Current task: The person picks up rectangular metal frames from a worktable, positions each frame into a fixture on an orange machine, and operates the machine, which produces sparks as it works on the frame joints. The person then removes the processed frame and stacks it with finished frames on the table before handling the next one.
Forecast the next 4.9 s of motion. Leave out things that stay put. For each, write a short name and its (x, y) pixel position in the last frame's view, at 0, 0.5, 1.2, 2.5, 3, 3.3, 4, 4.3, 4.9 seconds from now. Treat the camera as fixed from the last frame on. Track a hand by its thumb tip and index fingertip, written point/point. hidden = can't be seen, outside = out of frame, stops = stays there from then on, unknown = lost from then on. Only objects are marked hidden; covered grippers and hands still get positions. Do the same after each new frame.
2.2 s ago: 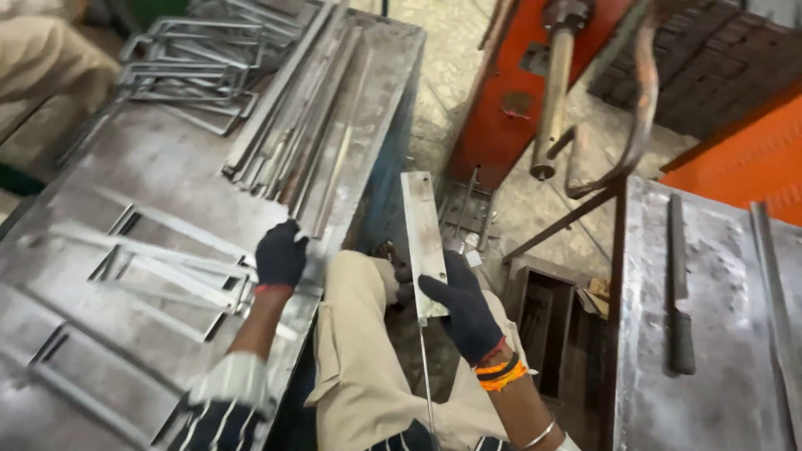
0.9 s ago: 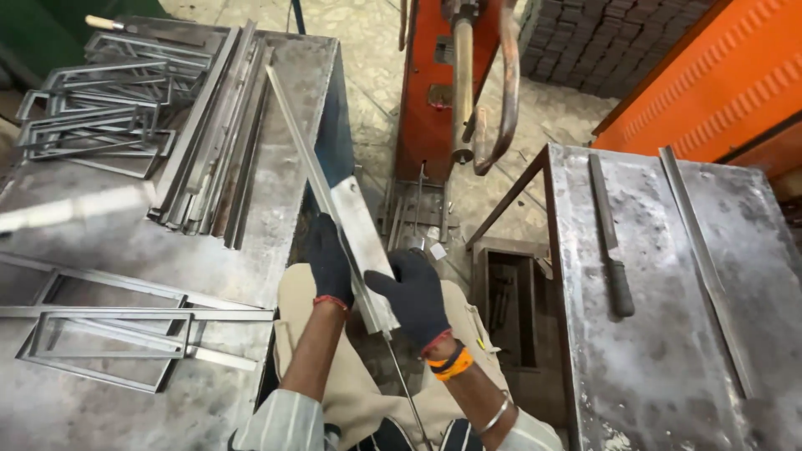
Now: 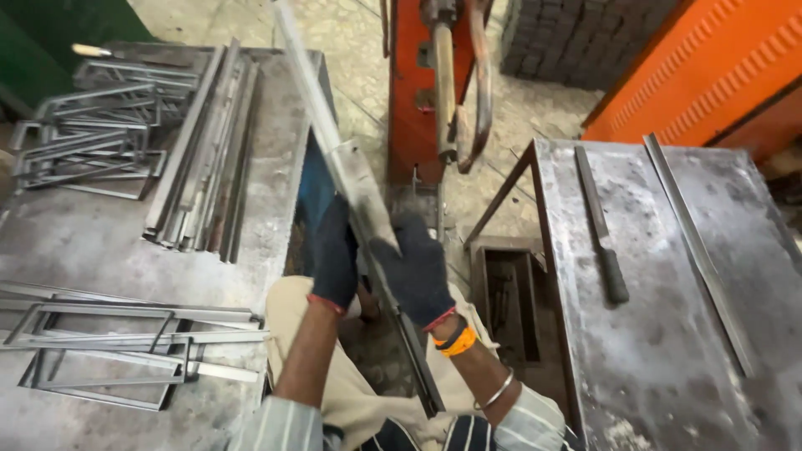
flat metal jig plate with a thin rod: (363, 203) (332, 244) (318, 268) (397, 238) (448, 250) (476, 241) (475, 245) (488, 180) (485, 148)
long metal angle strip: (356, 213) (329, 265) (329, 297) (392, 250) (441, 255) (470, 250) (472, 245) (481, 192) (480, 140)
rectangular metal frame with long rail: (100, 326) (100, 326) (102, 323) (353, 235) (422, 237) (460, 226) (463, 209) (483, 149) (470, 100)
left hand: (334, 211)/(343, 197) (298, 212)/(319, 208) (168, 304)/(174, 299) (322, 164)/(300, 126) (386, 240)/(373, 206) (416, 234)/(410, 192) (421, 235)/(419, 206) (437, 164)/(442, 164) (442, 115)/(442, 117)
right hand: (376, 238)/(391, 224) (373, 296)/(354, 302) (358, 295)/(337, 330) (417, 301)/(408, 306) (449, 328)/(435, 345) (478, 310)/(463, 321) (476, 309)/(455, 341) (482, 245)/(468, 250) (487, 181)/(474, 187)

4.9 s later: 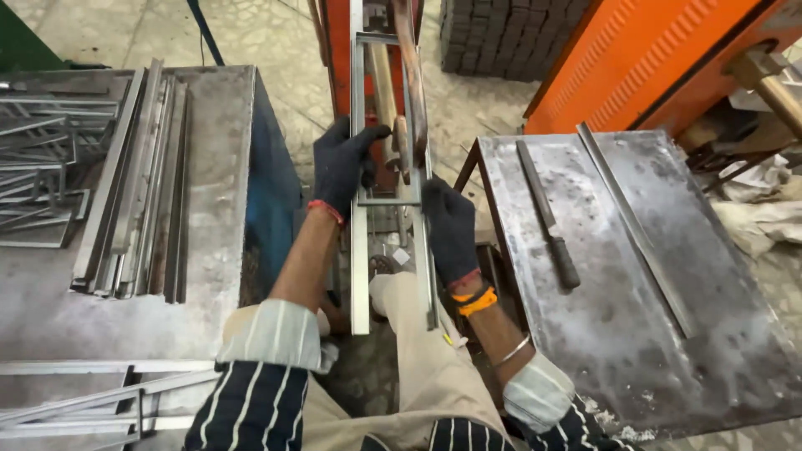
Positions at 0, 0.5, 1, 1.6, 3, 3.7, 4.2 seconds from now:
flat metal jig plate with a thin rod: (425, 157) (428, 162) (428, 270) (365, 237) (291, 283) (310, 305) (301, 258)
long metal angle strip: (419, 150) (422, 156) (422, 278) (357, 262) hidden hidden hidden
rectangular metal frame with long rail: (387, 120) (390, 127) (395, 261) (314, 246) outside hidden hidden
long metal angle strip: hidden hidden hidden hidden (186, 181) (239, 272) (268, 216)
left hand: (376, 130)/(378, 131) (379, 138)/(380, 137) (371, 266)/(386, 263) (315, 261)/(315, 254) (194, 279)/(187, 281) (255, 323)/(243, 315) (285, 270)/(303, 270)
right hand: (431, 190)/(421, 196) (433, 209)/(439, 182) (424, 349)/(422, 320) (364, 291)/(379, 321) (303, 313)/(296, 290) (317, 329)/(317, 314) (308, 282)/(324, 281)

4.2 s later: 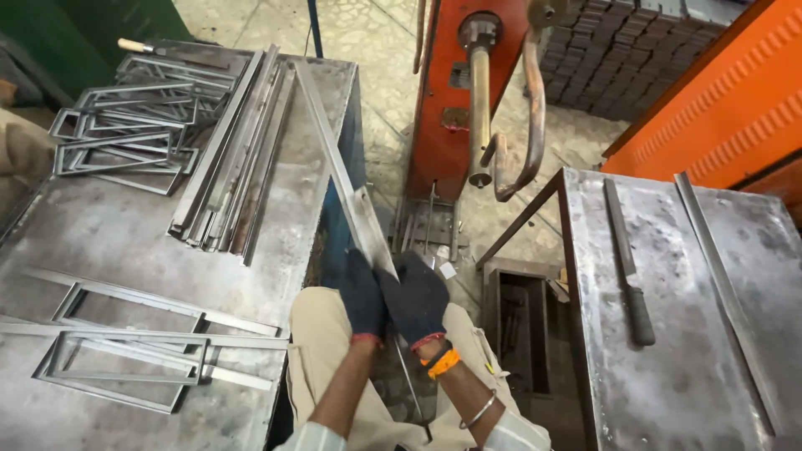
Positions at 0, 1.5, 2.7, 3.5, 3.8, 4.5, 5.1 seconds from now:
flat metal jig plate with a thin rod: (375, 248) (354, 275) (424, 261) (531, 257) (524, 267) (522, 220) (534, 158)
long metal angle strip: (348, 200) (353, 300) (418, 280) (509, 269) (508, 270) (510, 218) (517, 161)
rectangular metal frame with long rail: (125, 357) (139, 336) (386, 248) (503, 233) (504, 233) (505, 175) (516, 120)
left hand: (352, 256)/(366, 260) (195, 330)/(188, 310) (356, 202)/(350, 167) (475, 174)/(472, 141) (476, 181)/(468, 136) (474, 203)/(470, 184) (487, 149)/(484, 142)
right hand: (377, 273)/(391, 275) (394, 310)/(367, 344) (432, 315)/(430, 344) (531, 319)/(495, 336) (523, 327)/(505, 357) (520, 257)/(506, 257) (530, 193)/(516, 215)

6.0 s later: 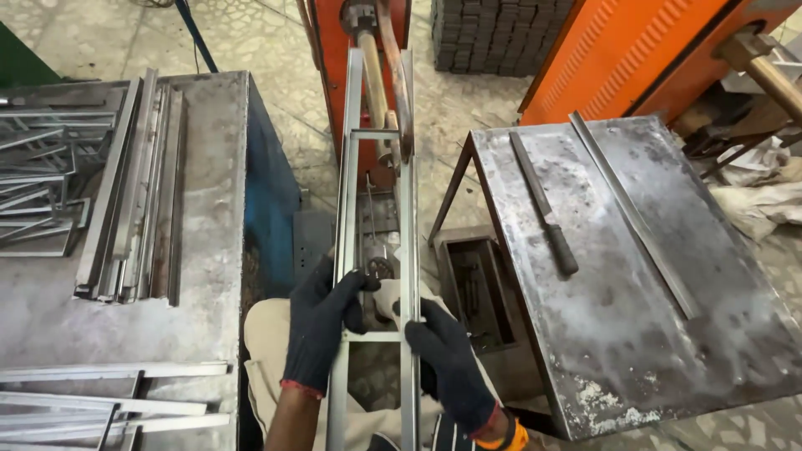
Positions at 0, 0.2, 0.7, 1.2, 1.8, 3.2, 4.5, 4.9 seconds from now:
flat metal jig plate with a thin rod: (415, 251) (415, 262) (376, 230) (271, 303) (265, 328) (426, 260) (218, 339) (250, 302)
long metal angle strip: (409, 251) (408, 264) (367, 255) (225, 290) (175, 308) (403, 257) outside outside
rectangular metal frame with long rail: (376, 234) (372, 249) (325, 234) (156, 298) (82, 336) (365, 246) outside outside
left hand: (356, 270)/(358, 245) (352, 283)/(356, 256) (322, 261)/(328, 259) (200, 310)/(197, 299) (148, 355)/(151, 342) (349, 282)/(356, 264) outside (167, 325)/(152, 323)
right hand: (414, 324)/(404, 304) (411, 343)/(407, 317) (360, 274)/(359, 290) (293, 343)/(325, 344) (307, 352)/(297, 348) (416, 313)/(435, 284) (233, 365)/(227, 347) (262, 331)/(255, 313)

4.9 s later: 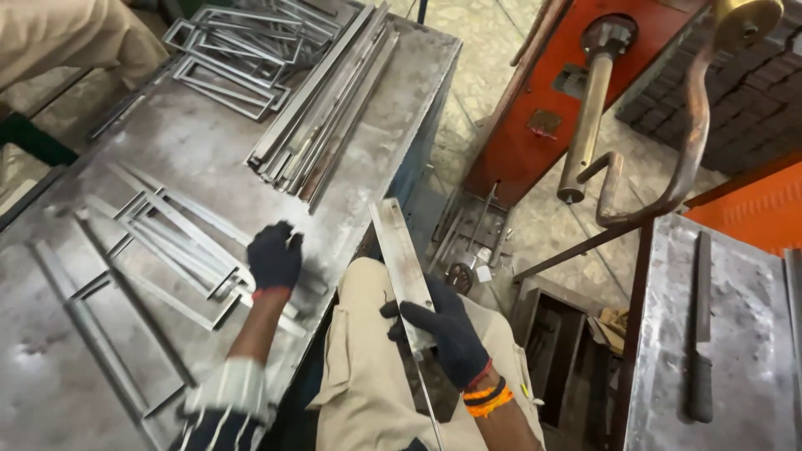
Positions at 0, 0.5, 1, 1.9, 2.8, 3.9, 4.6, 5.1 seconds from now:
flat metal jig plate with a thin rod: (403, 273) (434, 289) (434, 295) (445, 300) (484, 232) (390, 255) (407, 265) (412, 266)
long metal angle strip: hidden (349, 112) (366, 116) (365, 169) (465, 167) (385, 280) (409, 292) (413, 293)
rectangular metal frame with long rail: hidden hidden hidden hidden hidden hidden (180, 212) (183, 233)
narrow metal strip: hidden hidden (376, 123) (374, 134) (369, 145) stops
left hand: (300, 236)/(291, 228) (309, 197)/(310, 200) (345, 208)/(338, 207) (354, 237)/(341, 223) (449, 289)/(444, 282) (365, 217)/(383, 237) (298, 254)/(281, 261) (241, 235)/(248, 235)
right hand: (405, 309)/(398, 283) (431, 319)/(429, 304) (432, 322)/(429, 303) (443, 328)/(440, 311) (476, 268)/(497, 261) (415, 303)/(382, 319) (436, 297)/(402, 321) (441, 299)/(408, 318)

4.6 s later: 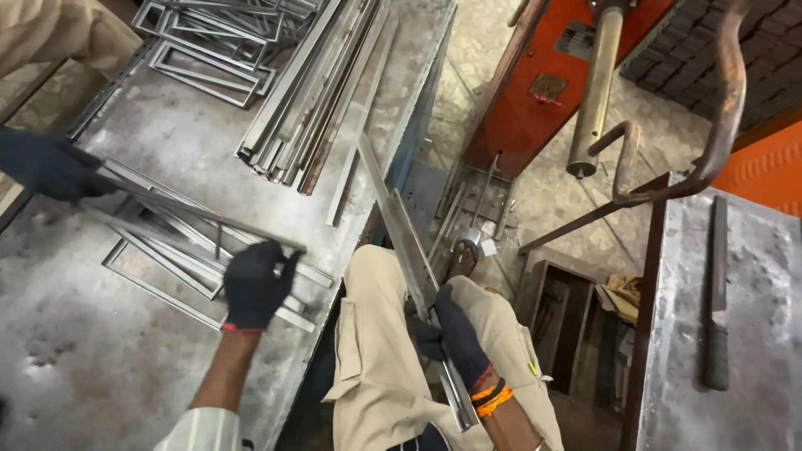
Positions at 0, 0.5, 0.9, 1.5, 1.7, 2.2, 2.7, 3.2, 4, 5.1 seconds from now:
flat metal jig plate with a thin rod: (412, 254) (418, 254) (429, 251) (478, 251) (484, 259) (541, 273) (621, 318) (642, 297) (653, 256) (649, 247)
long metal angle strip: (416, 282) (420, 284) (427, 279) (471, 277) (479, 279) (530, 300) (607, 328) (634, 306) (643, 251) (636, 250)
rectangular metal frame with long rail: (169, 219) (178, 233) (198, 174) (417, 209) (442, 224) (496, 256) (596, 279) (618, 247) (632, 192) (621, 196)
left hand: (298, 252)/(281, 261) (239, 230)/(246, 229) (244, 160)/(241, 155) (405, 121)/(373, 72) (427, 139)/(409, 100) (488, 162)/(483, 142) (575, 306)/(563, 231) (591, 276)/(579, 196) (582, 232)/(583, 226) (571, 233)/(576, 217)
right hand: (444, 285)/(411, 311) (450, 287)/(417, 309) (460, 286)/(433, 307) (493, 319)/(477, 324) (504, 336)/(490, 331) (549, 361)/(515, 347) (611, 402)/(569, 414) (631, 371)/(584, 394) (646, 309)/(597, 292) (630, 314)/(625, 290)

